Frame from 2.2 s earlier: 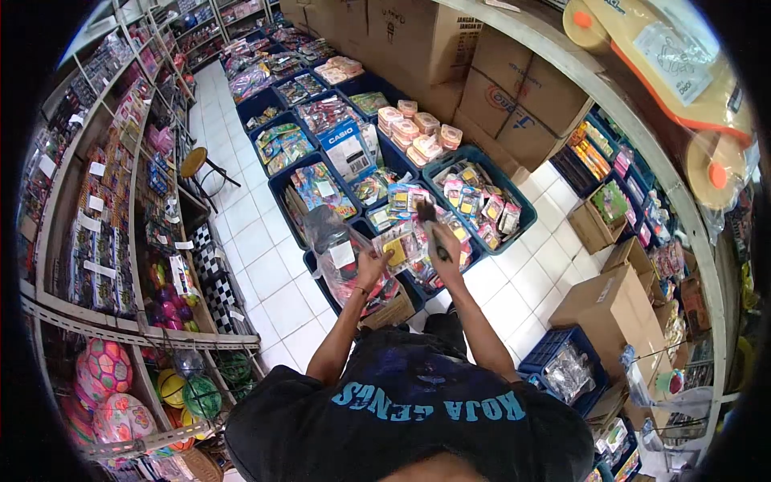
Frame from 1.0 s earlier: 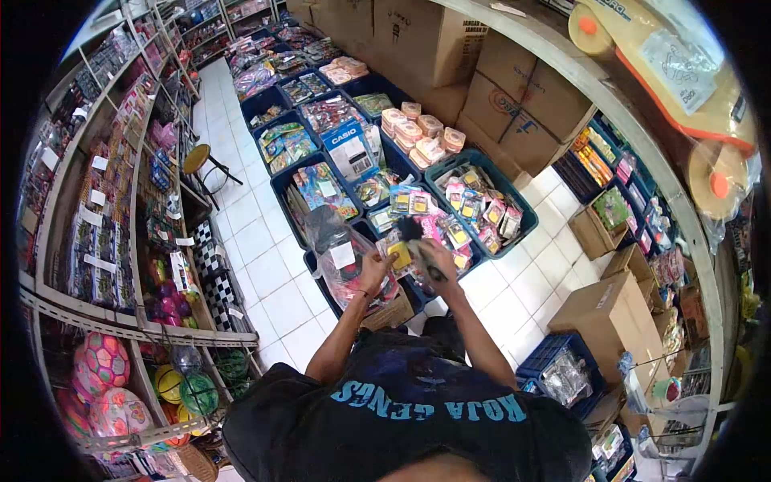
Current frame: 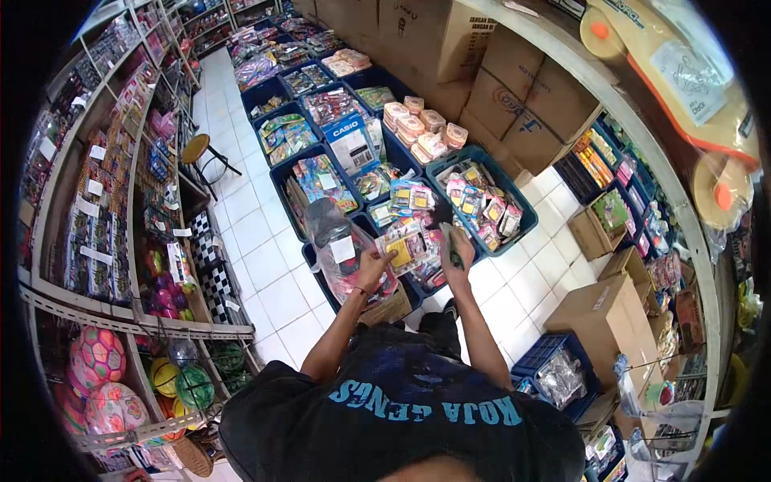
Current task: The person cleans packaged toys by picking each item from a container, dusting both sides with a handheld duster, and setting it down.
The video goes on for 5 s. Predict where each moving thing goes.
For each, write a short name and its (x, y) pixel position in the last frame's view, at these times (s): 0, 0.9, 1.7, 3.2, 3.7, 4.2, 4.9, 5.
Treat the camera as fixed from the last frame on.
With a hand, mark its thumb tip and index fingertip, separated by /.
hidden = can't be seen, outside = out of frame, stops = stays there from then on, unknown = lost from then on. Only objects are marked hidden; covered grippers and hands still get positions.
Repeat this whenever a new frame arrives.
black-bristled dusting brush: (447, 231) (410, 243) (429, 239) (452, 243) (447, 243) (438, 249) (455, 247) (448, 245)
right hand: (440, 239)/(445, 227) (411, 248)/(412, 254) (429, 242)/(433, 238) (447, 248)/(447, 245) (446, 249)/(448, 241) (438, 257)/(439, 251) (452, 254)/(454, 246) (448, 254)/(448, 245)

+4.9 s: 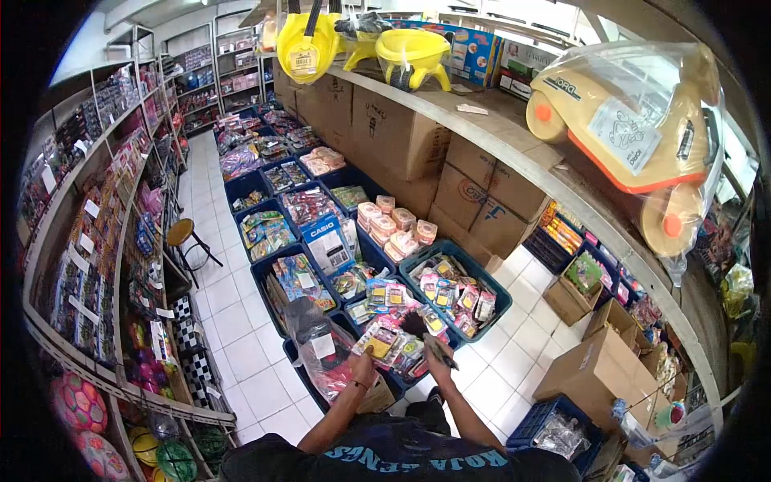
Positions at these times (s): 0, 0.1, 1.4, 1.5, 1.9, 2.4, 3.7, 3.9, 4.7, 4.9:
black-bristled dusting brush: (428, 337) (421, 337) (413, 348) (398, 360) (394, 367) (400, 362) (415, 346) (401, 355) (398, 360) (412, 346)
right hand: (426, 344)/(427, 337) (421, 344)/(421, 337) (413, 360)/(410, 350) (407, 370)/(404, 360) (405, 376)/(396, 367) (404, 373)/(400, 360) (417, 358)/(414, 346) (410, 371)/(403, 360) (408, 380)/(400, 366) (414, 363)/(412, 348)

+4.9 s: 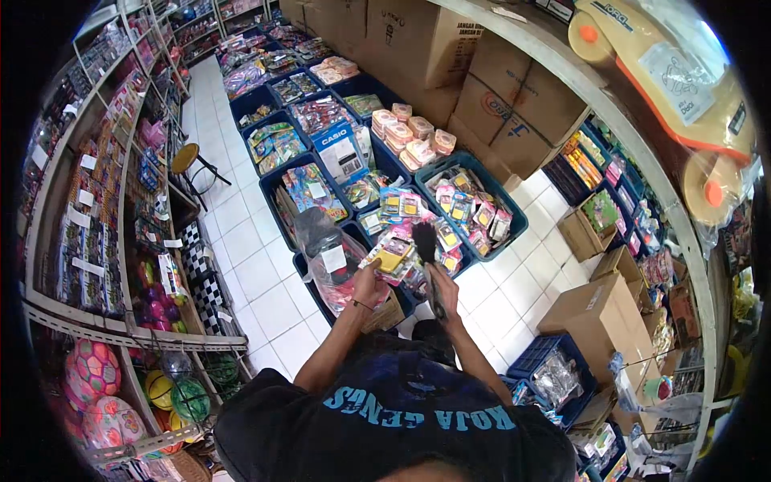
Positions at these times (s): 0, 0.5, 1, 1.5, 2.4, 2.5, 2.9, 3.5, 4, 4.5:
black-bristled dusting brush: (429, 263) (428, 263) (431, 264) (426, 262) (442, 259) (432, 258) (437, 260) (431, 275) (441, 273) (419, 261)
right hand: (430, 282)/(430, 264) (431, 279)/(429, 264) (431, 280)/(430, 263) (428, 282)/(427, 265) (438, 273)/(440, 261) (432, 276)/(432, 260) (434, 276)/(434, 261) (413, 270)/(414, 269) (425, 277)/(427, 271) (422, 279)/(420, 261)

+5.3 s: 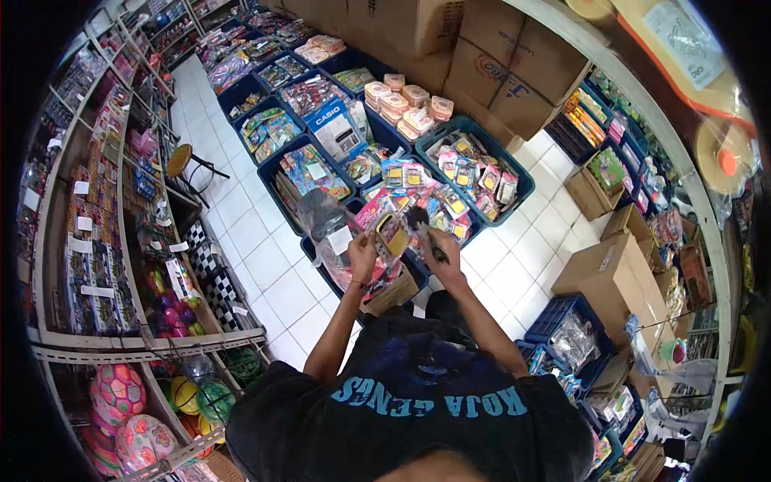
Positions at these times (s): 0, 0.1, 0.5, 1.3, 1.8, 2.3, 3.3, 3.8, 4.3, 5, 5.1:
black-bristled dusting brush: (425, 231) (413, 233) (421, 224) (442, 253) (457, 250) (495, 210) (467, 232) (468, 224) (461, 224) (449, 232) (447, 229)
pink-carded yellow toy phone pack: (387, 227) (386, 228) (383, 230) (386, 233) (434, 263) (487, 182) stops
dark-carded yellow toy phone pack: hidden hidden hidden hidden hidden hidden hidden hidden (439, 226) (428, 212) (421, 213)
left hand: (373, 233)/(377, 241) (374, 232)/(379, 238) (371, 232)/(377, 240) (370, 230)/(375, 232) (417, 237)/(418, 239) (433, 253)/(439, 250) (457, 225)/(465, 227) (448, 240)/(451, 237) (428, 232)/(429, 233) (431, 223)/(429, 220) (421, 225)/(418, 222)
right hand: (425, 242)/(425, 233) (419, 247)/(418, 235) (422, 243)/(423, 224) (437, 255)/(441, 251) (452, 242)/(449, 240) (498, 202)/(496, 203) (462, 225)/(463, 225) (466, 216)/(468, 219) (460, 211)/(459, 213) (440, 231)/(439, 232) (440, 230)/(437, 233)

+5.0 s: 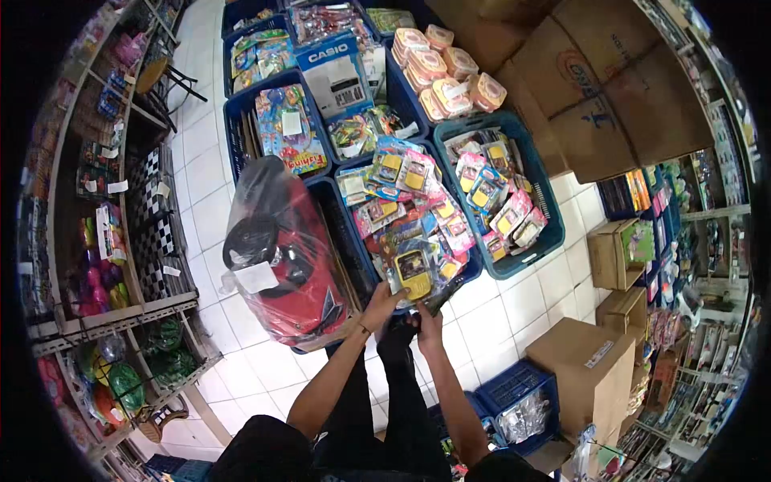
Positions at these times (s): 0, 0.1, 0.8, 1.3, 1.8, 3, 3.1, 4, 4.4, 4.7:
black-bristled dusting brush: (431, 307) (428, 313) (453, 432) (451, 441) (428, 471) (413, 476) (438, 475) outside outside outside
dark-carded yellow toy phone pack: (412, 266) (399, 268) (334, 371) (345, 425) (365, 440) (368, 439) (369, 449) (356, 469) (356, 464) (352, 473)
left hand: (408, 288)/(409, 280) (390, 292)/(388, 280) (332, 402)/(338, 355) (337, 449)/(342, 411) (356, 455)/(363, 424) (357, 456)/(362, 418) (353, 466)/(360, 428) outside/(346, 454) (336, 481)/(333, 435) (329, 480)/(327, 453)
right hand: (419, 302)/(418, 301) (417, 312)/(412, 311) (456, 452)/(460, 426) (456, 459)/(461, 432) outside/(442, 461) outside/(422, 469) outside/(442, 469) outside outside outside

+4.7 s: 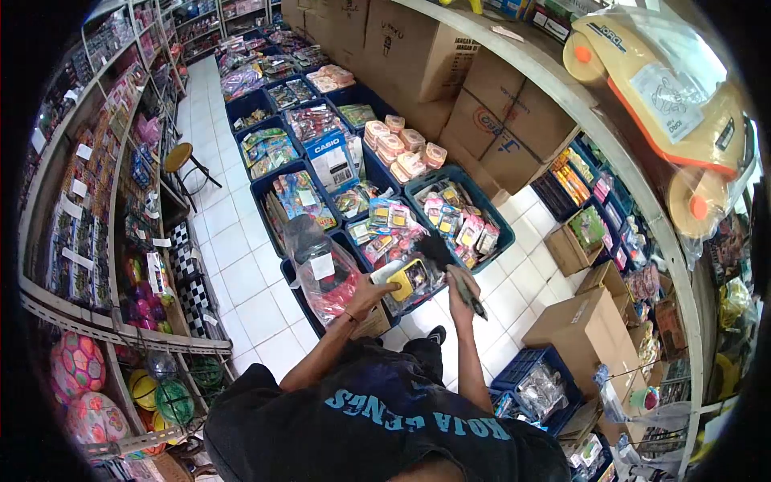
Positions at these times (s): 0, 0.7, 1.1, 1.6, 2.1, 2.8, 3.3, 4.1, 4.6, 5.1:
black-bristled dusting brush: (449, 269) (429, 273) (431, 273) (422, 278) (412, 285) (437, 280) (441, 287) (456, 311) (453, 298) (438, 284)
dark-carded yellow toy phone pack: (408, 281) (397, 281) (394, 279) (393, 282) (390, 285) (397, 286) (401, 288) (424, 315) (415, 307) (403, 292)
left hand: (399, 285)/(395, 277) (392, 278)/(390, 273) (388, 281)/(385, 273) (389, 284)/(386, 280) (387, 287)/(383, 277) (390, 288)/(386, 285) (396, 292)/(392, 281) (425, 320)/(410, 312) (411, 310)/(405, 303) (396, 293)/(390, 288)
right hand: (449, 274)/(450, 267) (429, 286)/(429, 268) (434, 287)/(430, 273) (426, 292)/(421, 279) (414, 296)/(410, 285) (433, 283)/(437, 278) (445, 286)/(447, 283) (462, 313)/(466, 307) (454, 299)/(458, 292) (442, 283)/(444, 278)

